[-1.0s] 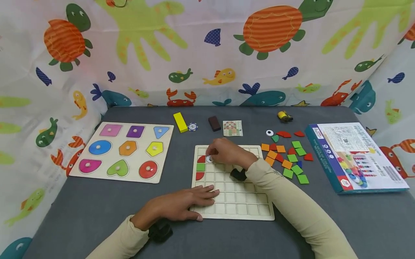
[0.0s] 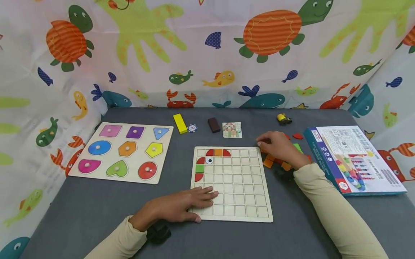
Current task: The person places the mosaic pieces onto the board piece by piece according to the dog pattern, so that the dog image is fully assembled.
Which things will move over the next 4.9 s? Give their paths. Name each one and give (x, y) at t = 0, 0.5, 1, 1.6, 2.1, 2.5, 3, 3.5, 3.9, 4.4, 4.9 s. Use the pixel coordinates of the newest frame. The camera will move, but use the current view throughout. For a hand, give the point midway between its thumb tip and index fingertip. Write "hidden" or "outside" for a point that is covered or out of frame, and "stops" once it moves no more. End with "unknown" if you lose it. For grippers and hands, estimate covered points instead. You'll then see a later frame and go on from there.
red triangle tile: (280, 135) (280, 135) (280, 135) (279, 135) (278, 135) (275, 135) (258, 137) (237, 142) (227, 147) (218, 155) (218, 160)
right hand: (259, 142) (276, 144) (288, 142) (278, 135) (278, 138) (274, 134) (258, 136) (237, 140) (227, 146) (220, 155) (219, 160)

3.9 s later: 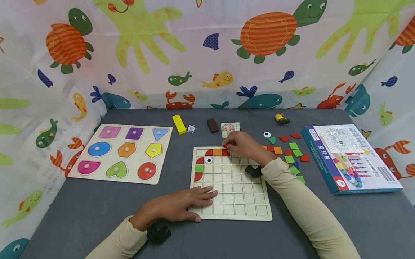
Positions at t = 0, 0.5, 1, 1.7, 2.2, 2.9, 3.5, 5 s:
red triangle tile: (226, 147) (217, 155) (217, 160) stops
white eye tile: (267, 135) (267, 135) (267, 135) (267, 135) (267, 135) (267, 135) (262, 135) (226, 160)
right hand: (226, 146) (219, 155) (218, 160) (225, 149) (232, 144) (264, 131) (259, 135) (226, 156)

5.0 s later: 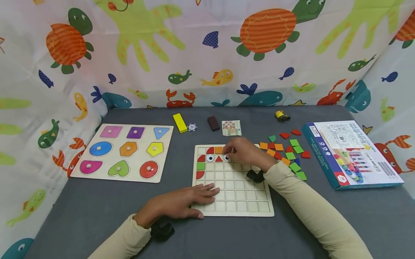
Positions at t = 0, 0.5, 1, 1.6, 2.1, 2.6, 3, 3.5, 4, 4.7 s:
red quarter-circle tile: (272, 146) (271, 146) (271, 146) (266, 142) (231, 152) (211, 165) stops
right hand: (227, 154) (260, 142) (270, 146) (264, 141) (234, 151) (213, 163) (209, 167) (210, 166) (234, 157) (275, 152)

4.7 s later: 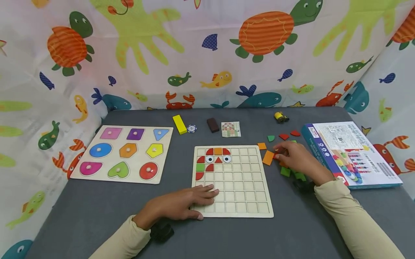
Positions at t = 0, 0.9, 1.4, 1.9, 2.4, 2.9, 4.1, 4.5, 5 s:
red quarter-circle tile: (277, 156) (273, 155) (275, 151) (262, 146) (237, 154) (215, 170) (210, 176) stops
right hand: (274, 153) (272, 156) (274, 153) (263, 148) (236, 156) (214, 168) (220, 165) (240, 154) (264, 144)

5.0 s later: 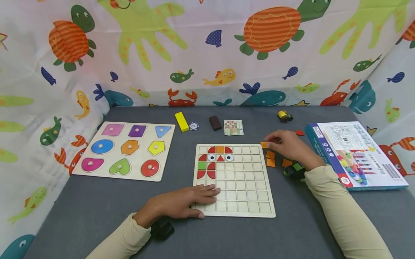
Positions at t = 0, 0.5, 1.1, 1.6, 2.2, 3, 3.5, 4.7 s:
red quarter-circle tile: (287, 136) (287, 136) (286, 135) (286, 133) (273, 140) hidden hidden (273, 141)
orange square tile: (265, 145) (265, 145) (265, 145) (265, 145) (265, 145) (266, 145) (260, 140) (222, 168)
right hand: (267, 143) (284, 142) (285, 135) (283, 136) (271, 138) (266, 146) (261, 141) (223, 166)

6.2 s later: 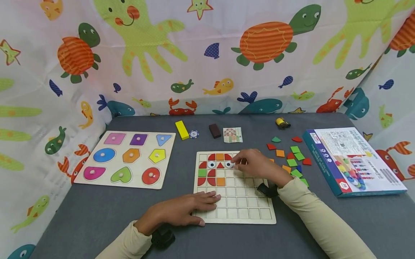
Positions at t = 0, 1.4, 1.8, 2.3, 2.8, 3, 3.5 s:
red quarter-circle tile: (271, 146) (263, 145) (247, 155) (233, 164) (228, 172) stops
right hand: (235, 164) (262, 145) (246, 152) (233, 163) (228, 170) stops

